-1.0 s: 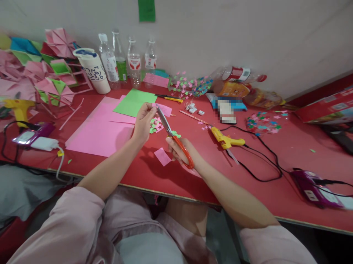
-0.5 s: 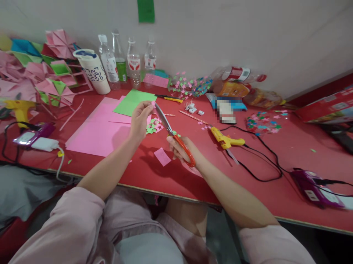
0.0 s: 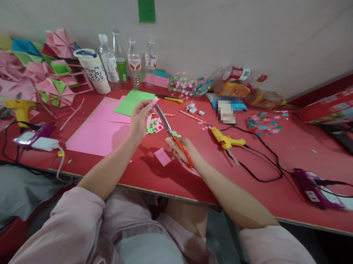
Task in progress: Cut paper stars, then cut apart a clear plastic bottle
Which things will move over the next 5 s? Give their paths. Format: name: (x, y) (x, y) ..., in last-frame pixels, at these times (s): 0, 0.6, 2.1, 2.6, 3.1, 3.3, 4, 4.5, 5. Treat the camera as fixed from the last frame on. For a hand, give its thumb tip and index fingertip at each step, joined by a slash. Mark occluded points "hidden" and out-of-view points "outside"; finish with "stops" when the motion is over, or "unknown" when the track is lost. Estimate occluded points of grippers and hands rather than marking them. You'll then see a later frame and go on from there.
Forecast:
left hand: (153, 103)/(152, 105) (152, 104)/(151, 108) (152, 104)/(151, 107) (152, 105)/(150, 108) (151, 106)/(151, 108) (152, 105)/(151, 108) (154, 107)/(154, 110) (156, 109)/(154, 114) (155, 109)/(154, 114)

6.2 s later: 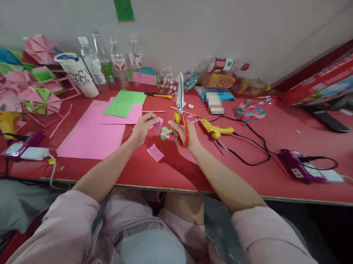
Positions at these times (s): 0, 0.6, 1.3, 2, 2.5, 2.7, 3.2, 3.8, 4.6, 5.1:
red-handled scissors: (181, 114) (190, 112) (179, 116) (176, 122) (176, 136) (175, 137) (176, 137) (176, 137) stops
small pink paper piece with star cutout: (158, 125) (173, 124) (165, 125) (153, 112) (150, 110) (150, 109) stops
left hand: (160, 119)/(158, 123) (163, 133)/(164, 138) (158, 134)/(164, 129) (156, 117)/(152, 116) (154, 112)/(150, 114) (153, 110)/(149, 113) (153, 112)/(151, 116) stops
right hand: (166, 121)/(173, 128) (175, 118)/(182, 126) (167, 121)/(173, 129) (165, 126)/(177, 133) (166, 142)/(177, 146) (165, 142)/(176, 147) (165, 141)/(179, 146) (166, 142)/(176, 149) (164, 140)/(174, 148) (162, 143)/(172, 149)

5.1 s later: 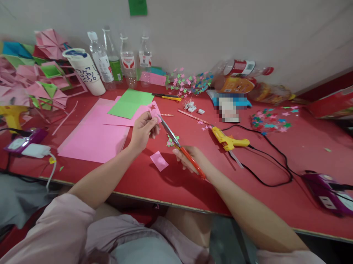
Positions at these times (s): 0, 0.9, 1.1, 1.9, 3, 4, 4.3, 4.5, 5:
small pink paper piece with star cutout: (155, 111) (156, 114) (156, 113) (157, 115) (158, 119) (157, 119) (156, 115) (157, 113) (154, 109)

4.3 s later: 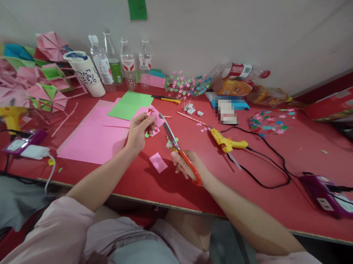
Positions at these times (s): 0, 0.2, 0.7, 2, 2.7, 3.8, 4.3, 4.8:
left hand: (154, 115)/(150, 125) (159, 117)/(156, 127) (156, 116)/(152, 120) (156, 115)/(153, 121) (156, 116)/(151, 121) (155, 118)/(150, 123) (157, 119)/(154, 128) (160, 120)/(159, 128)

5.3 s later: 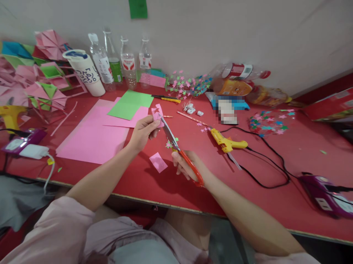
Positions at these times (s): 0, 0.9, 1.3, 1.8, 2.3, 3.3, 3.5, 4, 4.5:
left hand: (161, 120)/(159, 129) (160, 120)/(153, 129) (155, 114)/(152, 124) (156, 115)/(153, 119) (155, 116)/(152, 120) stops

